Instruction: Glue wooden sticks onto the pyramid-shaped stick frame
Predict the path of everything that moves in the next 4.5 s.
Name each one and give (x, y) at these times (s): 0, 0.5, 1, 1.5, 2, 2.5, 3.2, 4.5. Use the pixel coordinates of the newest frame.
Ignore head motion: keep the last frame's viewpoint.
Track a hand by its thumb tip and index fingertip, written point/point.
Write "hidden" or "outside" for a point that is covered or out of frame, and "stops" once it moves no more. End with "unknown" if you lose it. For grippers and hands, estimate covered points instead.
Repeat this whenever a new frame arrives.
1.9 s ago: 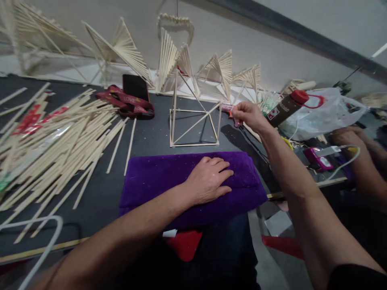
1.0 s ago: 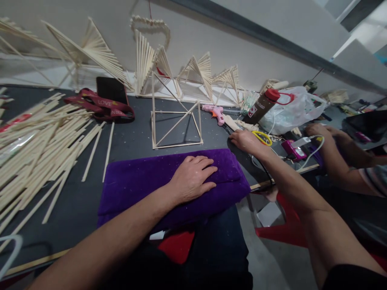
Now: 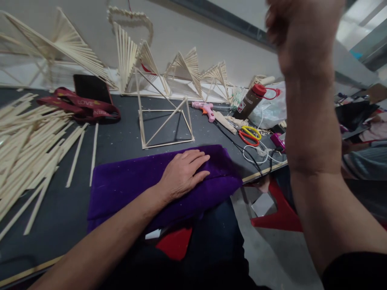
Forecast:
thin translucent strand of dried hot glue: hidden (199, 128) (188, 138) (192, 145) (201, 153) (211, 155) (198, 148) (200, 146)
left hand: (208, 173)/(210, 159) (199, 127)/(208, 141) (193, 138)/(190, 145) (190, 138)/(187, 137) (198, 151)/(195, 150) (204, 167)/(204, 166) (200, 149)/(198, 149) (201, 144)/(204, 153)

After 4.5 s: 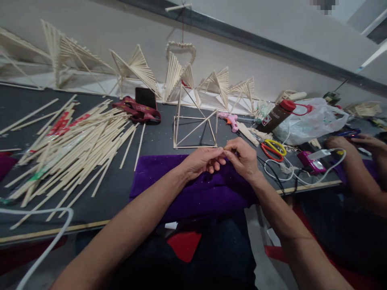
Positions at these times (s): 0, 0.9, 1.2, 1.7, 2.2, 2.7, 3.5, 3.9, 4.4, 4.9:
thin translucent strand of dried hot glue: (224, 151) (227, 155) (229, 163) (230, 164) (233, 173) (237, 167) (233, 159) (223, 155) (224, 159) (221, 152)
left hand: (226, 149)/(226, 158) (226, 153)/(224, 155) (227, 162)/(225, 164) (226, 163)/(224, 166) (227, 165)/(226, 166) (227, 165)/(226, 166) (228, 163)/(226, 166) (225, 156)/(223, 161) stops
right hand: (225, 152)/(224, 153) (232, 179)/(230, 178) (238, 169)/(239, 171) (238, 161)/(237, 163) (245, 184)/(245, 184) (258, 170)/(258, 173) (242, 155)/(242, 159) (227, 157)/(223, 158) (225, 164)/(221, 150) (225, 155)/(218, 154)

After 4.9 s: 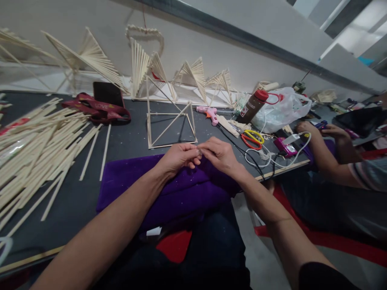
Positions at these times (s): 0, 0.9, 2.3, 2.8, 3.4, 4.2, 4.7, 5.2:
thin translucent strand of dried hot glue: (199, 148) (209, 142) (208, 151) (208, 152) (198, 142) hidden hidden hidden
left hand: (204, 153)/(202, 155) (205, 150)/(207, 146) (206, 153)/(203, 156) (207, 153)/(204, 157) (202, 145)/(201, 155) (206, 159)/(209, 159) (209, 159)/(210, 161) (159, 115)/(162, 139)
right hand: (203, 151)/(197, 151) (214, 135)/(211, 135) (218, 147)/(215, 151) (210, 150)/(215, 160) (203, 148)/(198, 144) (304, 60)/(303, 56) (300, 70)/(295, 70) (217, 110)/(213, 108)

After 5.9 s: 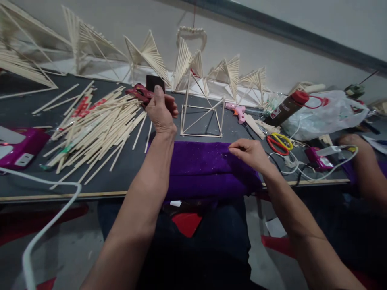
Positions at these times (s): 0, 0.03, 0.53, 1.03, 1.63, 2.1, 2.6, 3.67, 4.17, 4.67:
left hand: (156, 84)/(172, 100) (155, 85)/(172, 100) (171, 90)/(179, 108) (178, 93)/(183, 109) (178, 94)/(183, 109) (177, 84)/(178, 81) unknown
right hand: (230, 150)/(229, 151) (229, 153)/(227, 153) (238, 142)/(239, 145) (218, 129)/(220, 128) (236, 112)/(237, 113) (236, 92)/(236, 95) (224, 74)/(224, 80) (216, 99)/(220, 100) (219, 88)/(223, 95) (231, 128)/(231, 129)

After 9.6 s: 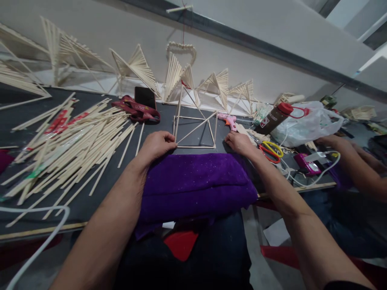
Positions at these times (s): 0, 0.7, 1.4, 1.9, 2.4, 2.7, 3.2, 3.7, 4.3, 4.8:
right hand: (228, 141)/(226, 141) (232, 143)/(230, 144) (218, 140)/(215, 141) (212, 131)/(211, 133) (201, 137)/(200, 139) (198, 140)/(198, 142) (225, 125)/(226, 127) (225, 137)/(223, 139) (235, 134)/(233, 134) (233, 141)/(231, 140)

